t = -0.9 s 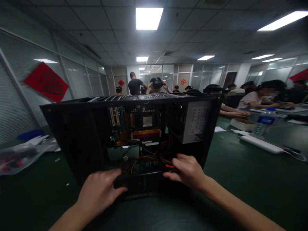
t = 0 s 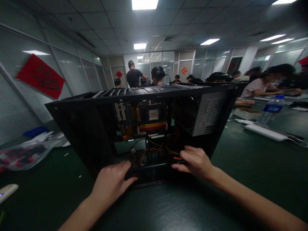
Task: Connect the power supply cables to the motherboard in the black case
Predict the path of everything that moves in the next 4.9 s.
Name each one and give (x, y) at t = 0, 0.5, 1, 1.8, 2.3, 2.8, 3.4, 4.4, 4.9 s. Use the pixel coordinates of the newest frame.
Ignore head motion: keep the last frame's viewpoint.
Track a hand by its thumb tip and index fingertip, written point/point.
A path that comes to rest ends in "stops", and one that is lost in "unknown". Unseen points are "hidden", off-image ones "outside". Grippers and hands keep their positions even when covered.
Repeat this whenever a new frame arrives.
black computer case: (144, 132) (144, 128) (144, 128) (147, 128) (151, 121) (150, 123) (148, 128) (150, 142) (150, 142)
main power cable with black connector: (178, 159) (177, 159) (179, 160) (179, 160) (178, 160) (177, 159) (178, 162) (171, 132) (176, 152)
left hand: (132, 176)/(129, 171) (131, 176)/(128, 173) (134, 177)/(128, 172) (137, 170)/(128, 170) (138, 168)/(127, 170) (133, 168)/(127, 169) (135, 170)/(128, 170) (169, 146)/(160, 115) (168, 157)/(177, 129)
right hand: (172, 165)/(185, 164) (172, 164)/(186, 165) (173, 166)/(188, 165) (173, 164)/(187, 164) (172, 164)/(187, 163) (172, 163)/(187, 164) (173, 165)/(188, 166) (175, 124)/(171, 138) (178, 154)/(180, 155)

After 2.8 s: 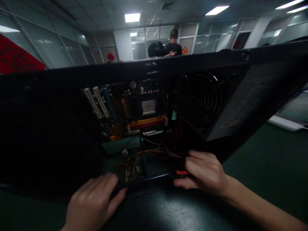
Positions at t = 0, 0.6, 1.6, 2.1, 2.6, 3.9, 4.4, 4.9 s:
black computer case: (142, 122) (139, 130) (137, 165) stops
main power cable with black connector: (181, 173) (183, 177) (180, 163) hidden outside (151, 147) stops
left hand: (120, 187)/(114, 184) (123, 190)/(115, 185) (176, 191)/(155, 117) outside/(199, 166) unknown

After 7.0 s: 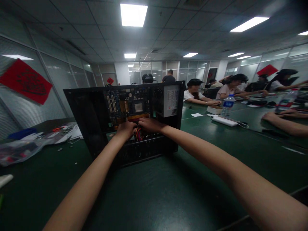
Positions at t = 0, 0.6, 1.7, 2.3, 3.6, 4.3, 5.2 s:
left hand: (136, 129)/(137, 127) (137, 128)/(137, 128) (138, 126)/(137, 127) (138, 126)/(137, 127) (138, 126)/(137, 128) (137, 127)/(137, 128) (128, 154)/(123, 152)
right hand: (140, 127)/(139, 126) (140, 126)/(139, 125) (146, 125)/(144, 125) (145, 124)/(145, 126) (146, 126)/(146, 127) (146, 125)/(146, 127) (159, 145)/(164, 143)

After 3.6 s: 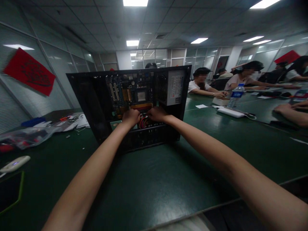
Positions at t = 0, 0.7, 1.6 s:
left hand: (140, 115)/(139, 117) (140, 116)/(139, 117) (131, 141)/(125, 139)
right hand: (149, 115)/(148, 117) (148, 115)/(148, 116) (161, 133)/(166, 132)

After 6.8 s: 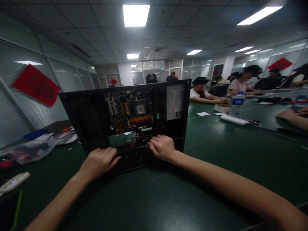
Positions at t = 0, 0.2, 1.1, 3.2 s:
right hand: (148, 143)/(153, 147) (147, 145)/(152, 147) (146, 142)/(149, 145) (135, 141)/(141, 142)

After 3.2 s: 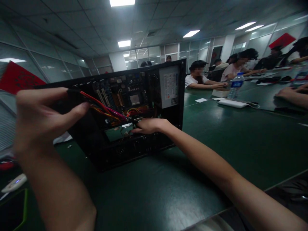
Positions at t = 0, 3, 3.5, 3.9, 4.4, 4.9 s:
main power cable with black connector: hidden (97, 90) (97, 89) (97, 88) (92, 80) (93, 79)
wire bundle with white connectors: (129, 128) (112, 130) (112, 128) (110, 123) (135, 122) (164, 78)
right hand: (132, 133)/(139, 133) (112, 124)/(109, 126) (113, 110)/(108, 116) (112, 110)/(107, 115) (133, 107)/(132, 104) (165, 62)/(162, 58)

